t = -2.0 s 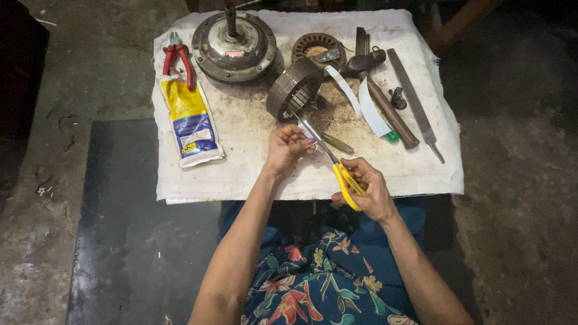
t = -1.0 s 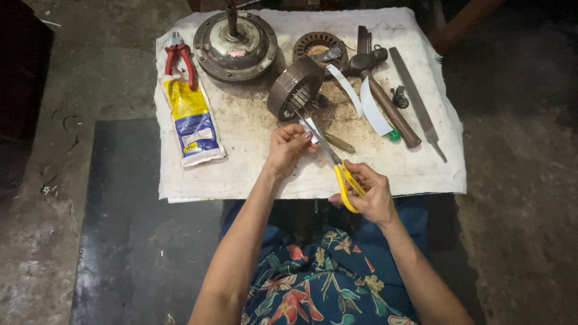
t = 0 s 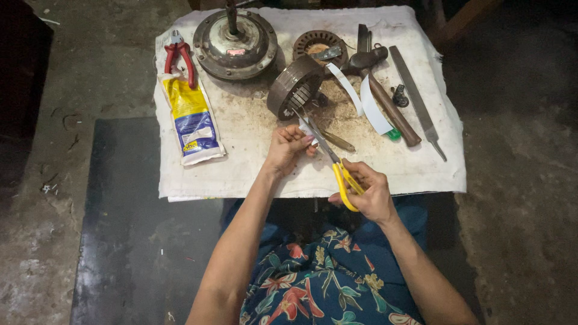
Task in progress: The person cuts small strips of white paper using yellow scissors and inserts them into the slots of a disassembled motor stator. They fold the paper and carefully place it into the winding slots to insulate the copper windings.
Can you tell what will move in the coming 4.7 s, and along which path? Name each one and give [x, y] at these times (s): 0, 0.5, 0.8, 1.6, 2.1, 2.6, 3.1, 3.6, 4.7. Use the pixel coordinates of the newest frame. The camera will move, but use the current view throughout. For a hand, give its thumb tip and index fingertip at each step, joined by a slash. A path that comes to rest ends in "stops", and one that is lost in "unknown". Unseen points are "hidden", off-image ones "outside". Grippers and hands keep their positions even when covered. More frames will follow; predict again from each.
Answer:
right hand: [342, 191]/[340, 164] [336, 193]/[340, 164] [337, 193]/[341, 163] [328, 194]/[339, 162] [325, 198]/[339, 163] [325, 195]/[341, 164] stops

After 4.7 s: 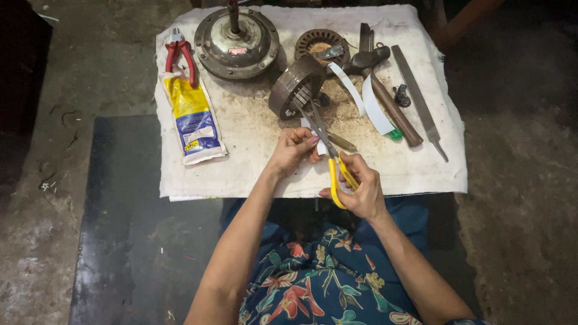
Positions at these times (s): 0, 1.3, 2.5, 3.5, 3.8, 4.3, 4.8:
yellow-handled scissors: [333, 159] [334, 157] [356, 135] [363, 133] stops
small white paper strip: [316, 139] [318, 141] [287, 135] [271, 135] [284, 141] [309, 144] [305, 142]
short white paper piece: hidden hidden [318, 134] [328, 128] stops
left hand: [316, 138]/[316, 145] [318, 140]/[319, 146] [285, 133]/[285, 136] [268, 132]/[268, 139] [282, 141]/[281, 146] [303, 147]/[301, 142] [300, 137]/[299, 140]
right hand: [322, 192]/[338, 161] [330, 187]/[339, 160] [358, 168]/[369, 143] [315, 143]/[317, 135] [332, 143]/[327, 130] [310, 141]/[309, 134] [306, 146]/[310, 142]

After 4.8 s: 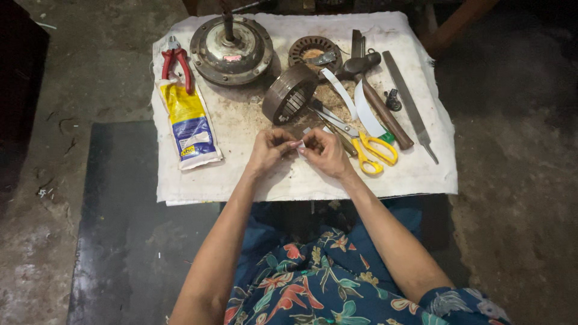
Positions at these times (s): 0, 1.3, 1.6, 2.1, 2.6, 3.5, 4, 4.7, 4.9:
right hand: [302, 151]/[305, 146] [300, 148]/[302, 145] [302, 148]/[301, 148] [303, 150]/[303, 148] [305, 151]/[303, 148] [300, 150]/[300, 148] [301, 143]/[303, 147] [303, 140]/[308, 144] [304, 137]/[308, 142]

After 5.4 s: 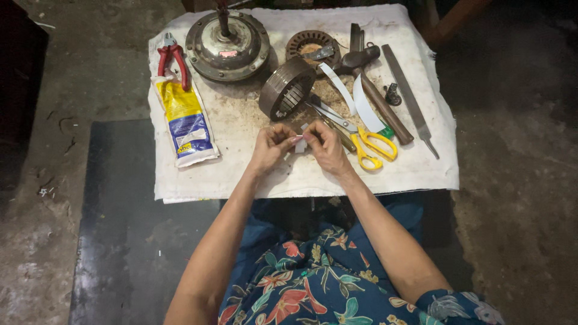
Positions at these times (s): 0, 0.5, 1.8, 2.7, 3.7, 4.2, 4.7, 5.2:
left hand: [299, 136]/[297, 138] [297, 135]/[296, 139] [296, 142]/[291, 140] [298, 137]/[293, 139] [297, 136]/[290, 140] [298, 147]/[296, 139] [292, 149]/[289, 148] [283, 155]/[288, 148]
right hand: [303, 133]/[306, 137] [305, 132]/[307, 136] [301, 142]/[303, 143] [301, 142]/[306, 141] [299, 145]/[304, 144] [339, 122]/[339, 115] [346, 124]/[343, 105] [341, 128]/[331, 111]

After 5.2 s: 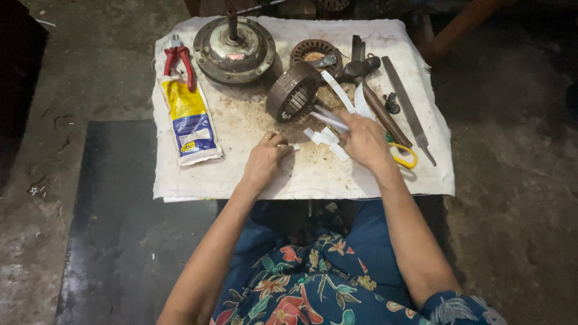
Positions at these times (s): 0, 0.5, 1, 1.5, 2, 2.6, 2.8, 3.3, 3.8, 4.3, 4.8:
yellow-handled scissors: [366, 138] [354, 157] [352, 160] [356, 155] [356, 144] stops
left hand: [286, 156]/[291, 149] [296, 159]/[296, 144] [297, 161]/[301, 144] [297, 161]/[301, 143] [300, 159]/[299, 148] [306, 160]/[299, 146] stops
right hand: [343, 131]/[334, 114] [331, 149]/[326, 138] [322, 150]/[315, 135] [316, 146]/[314, 139] [316, 148]/[315, 145] [314, 145]/[311, 144] [314, 147]/[311, 145] [312, 145]/[311, 144] [312, 147]/[307, 142] [309, 150]/[308, 143] [309, 144]/[310, 142]

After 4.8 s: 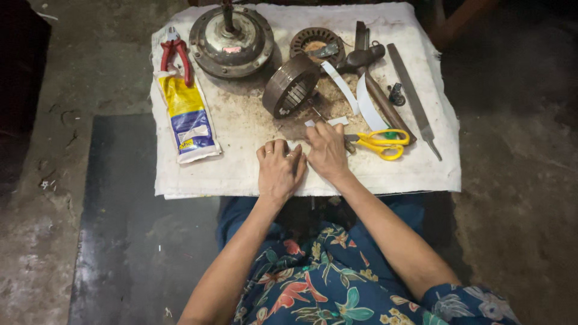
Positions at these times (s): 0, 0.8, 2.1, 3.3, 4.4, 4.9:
left hand: [305, 157]/[301, 147] [304, 160]/[300, 147] [296, 160]/[294, 145] [287, 154]/[275, 118] [285, 157]/[282, 123] [278, 154]/[273, 113]
right hand: [309, 141]/[309, 139] [306, 146]/[307, 142] [309, 143]/[310, 145] [312, 149]/[308, 148] [313, 153]/[310, 150] [294, 145]/[292, 135]

